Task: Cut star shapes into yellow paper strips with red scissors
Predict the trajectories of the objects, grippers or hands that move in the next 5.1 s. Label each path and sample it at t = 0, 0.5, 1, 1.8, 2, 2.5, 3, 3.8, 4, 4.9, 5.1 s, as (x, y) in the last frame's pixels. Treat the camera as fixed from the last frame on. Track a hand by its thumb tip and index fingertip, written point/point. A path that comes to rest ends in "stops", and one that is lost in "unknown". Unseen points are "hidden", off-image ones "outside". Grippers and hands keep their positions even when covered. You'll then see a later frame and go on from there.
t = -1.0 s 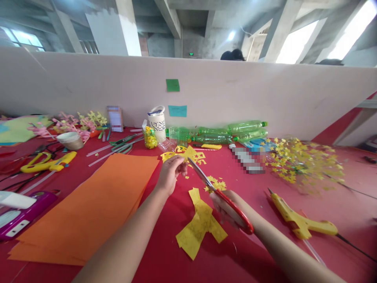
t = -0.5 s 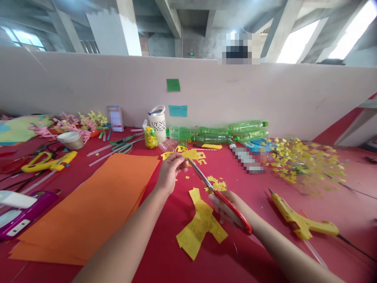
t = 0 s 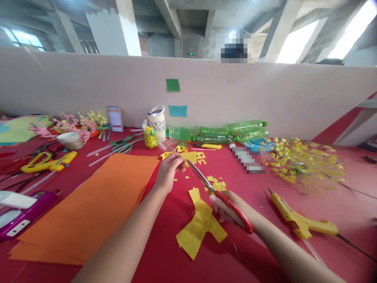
left hand: (183, 158)/(183, 162) (186, 161)/(186, 165) (186, 161)/(185, 166) (186, 162)/(185, 168) (187, 163)/(186, 170) (189, 164)/(189, 171) (189, 164)/(188, 171) (187, 160)/(188, 166) stops

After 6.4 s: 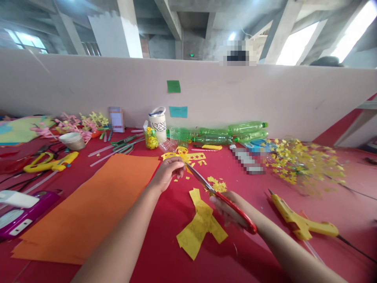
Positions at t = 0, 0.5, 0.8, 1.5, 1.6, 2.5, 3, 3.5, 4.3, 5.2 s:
red-handled scissors: (218, 195) (218, 195) (218, 195) (218, 194) (218, 194) (219, 194) (217, 195) (218, 194) (246, 172) (239, 176)
small yellow paper piece with cutouts: (184, 156) (184, 158) (187, 159) (196, 165) (196, 165) (198, 164) (197, 163) (198, 164) (223, 177) (211, 177)
left hand: (184, 164)/(182, 170) (184, 163)/(183, 169) (185, 163)/(185, 170) (191, 163)/(190, 172) (191, 163)/(189, 173) (191, 162)/(190, 172) (189, 163)/(191, 172) (190, 164)/(190, 172) (206, 178)/(203, 189) (220, 183)/(221, 185)
right hand: (208, 202)/(224, 214) (208, 202)/(223, 213) (208, 200)/(221, 212) (208, 198)/(219, 211) (208, 199)/(220, 210) (207, 195)/(221, 211) (205, 197)/(218, 211) (206, 198)/(221, 212) (228, 178)/(237, 194) (224, 182)/(230, 189)

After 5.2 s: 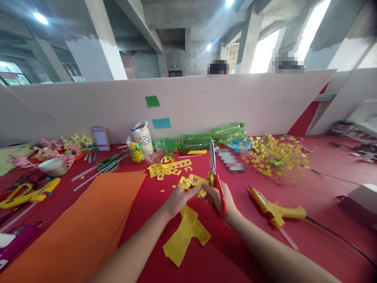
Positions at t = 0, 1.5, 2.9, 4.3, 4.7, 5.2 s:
red-handled scissors: (215, 178) (200, 197) stops
small yellow paper piece with cutouts: (192, 182) (164, 173) (162, 171) (162, 165) stops
left hand: (198, 187)/(202, 189) (169, 176)/(168, 182) (170, 173)/(170, 175) stops
right hand: (203, 186)/(209, 191) (191, 206)/(204, 210) (192, 201)/(201, 213) (189, 203)/(201, 215) stops

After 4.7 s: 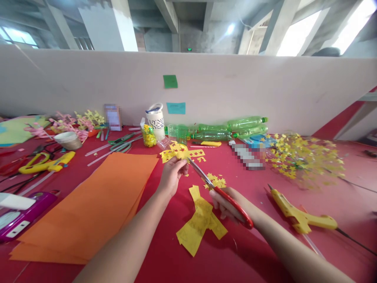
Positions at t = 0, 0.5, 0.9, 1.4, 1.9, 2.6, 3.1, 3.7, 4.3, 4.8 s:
small yellow paper piece with cutouts: (179, 151) (180, 151) (179, 152) (179, 154) (177, 159) (177, 159) (177, 158) (180, 153) (182, 151) (184, 151)

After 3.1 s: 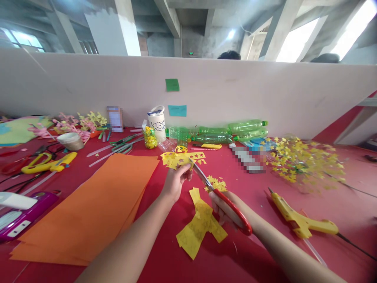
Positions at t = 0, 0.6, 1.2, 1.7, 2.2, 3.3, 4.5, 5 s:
small yellow paper piece with cutouts: (177, 160) (181, 155) (182, 153) (185, 153) (186, 153) (191, 155) (187, 152) (185, 152)

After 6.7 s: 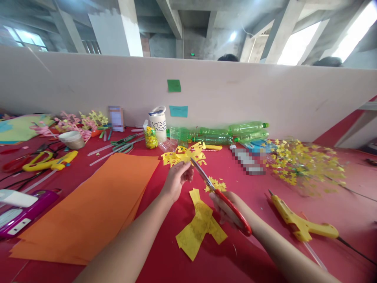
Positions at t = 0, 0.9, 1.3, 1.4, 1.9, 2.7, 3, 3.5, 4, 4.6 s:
small yellow paper piece with cutouts: (192, 153) (196, 160) (198, 162) (198, 162) (198, 163) (197, 168) (196, 168) (194, 158) stops
left hand: (189, 163)/(190, 168) (186, 164)/(184, 167) (186, 164)/(184, 167) (186, 165)/(184, 168) (185, 165)/(182, 169) (184, 166)/(181, 170) (183, 165)/(181, 166) (187, 164)/(188, 172) (190, 165)/(190, 174) (190, 166)/(190, 174)

